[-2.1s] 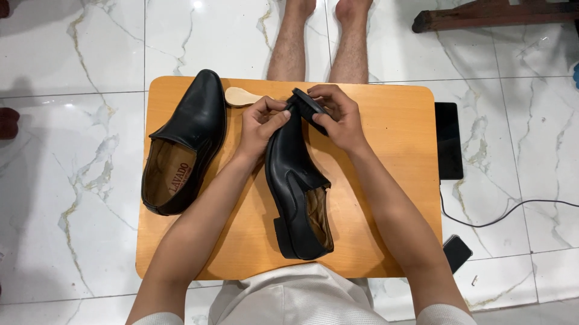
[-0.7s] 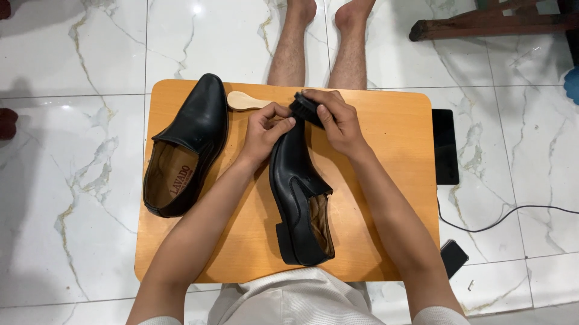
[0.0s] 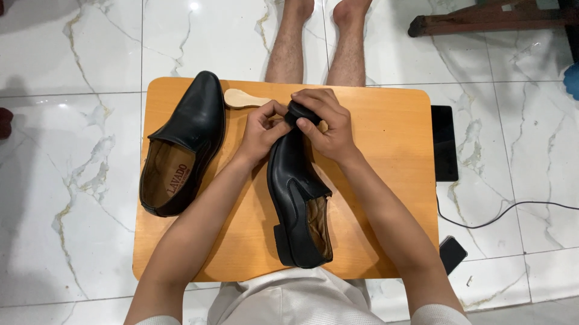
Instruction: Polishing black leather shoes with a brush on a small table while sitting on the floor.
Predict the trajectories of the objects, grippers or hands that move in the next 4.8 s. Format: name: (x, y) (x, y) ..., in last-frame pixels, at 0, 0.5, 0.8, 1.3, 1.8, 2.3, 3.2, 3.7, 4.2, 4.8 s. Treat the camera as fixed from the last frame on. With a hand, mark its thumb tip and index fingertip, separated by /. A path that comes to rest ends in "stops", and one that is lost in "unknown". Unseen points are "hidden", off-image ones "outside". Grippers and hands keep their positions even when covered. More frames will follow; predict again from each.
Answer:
black shoe brush: (302, 114) (311, 112) (309, 116) (307, 110) stops
right hand: (296, 119)/(292, 94) (304, 117)/(300, 98) (310, 119)/(297, 96) (309, 115)/(296, 93) (310, 118)/(300, 95) (307, 119)/(302, 92) (303, 113)/(301, 94) (310, 112)/(305, 90) (324, 108)/(307, 87) (317, 109)/(306, 89)

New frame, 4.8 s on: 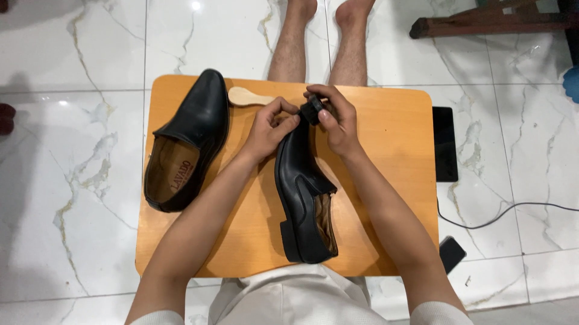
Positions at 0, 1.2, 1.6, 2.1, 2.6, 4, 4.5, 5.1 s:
black leather shoe: (303, 191) (304, 192) (307, 199) (311, 191) (303, 181) (294, 171) stops
black shoe brush: (313, 108) (317, 105) (321, 102) (324, 100) (316, 114) (322, 103) (322, 133) (320, 127)
left hand: (297, 117)/(296, 112) (293, 123)/(303, 115) (304, 175)/(324, 125) (307, 142)/(311, 102) (304, 128)/(302, 91) (295, 112)/(301, 85) stops
right hand: (320, 108)/(309, 88) (328, 102)/(311, 92) (335, 103)/(316, 89) (335, 99)/(324, 86) (332, 114)/(322, 96) (335, 98)/(330, 117) (331, 107)/(326, 121) (332, 121)/(323, 130)

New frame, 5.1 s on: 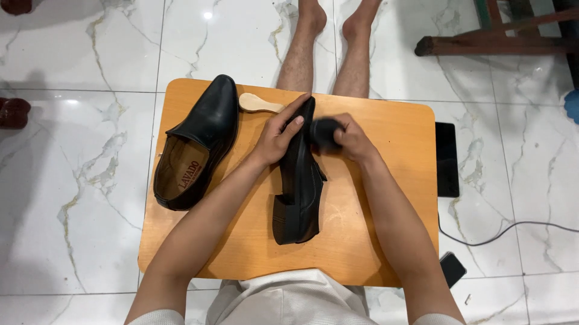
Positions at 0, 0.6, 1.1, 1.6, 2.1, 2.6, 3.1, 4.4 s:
black shoe brush: (326, 133) (329, 112) (327, 117) (327, 143) (329, 108) (326, 136) (331, 110) (318, 146)
right hand: (338, 127)/(328, 136) (348, 97)/(337, 121) (342, 100)/(335, 123) (336, 112)/(329, 128) (348, 94)/(339, 123) (335, 109)/(334, 131) (348, 98)/(334, 121) (321, 121)/(316, 134)

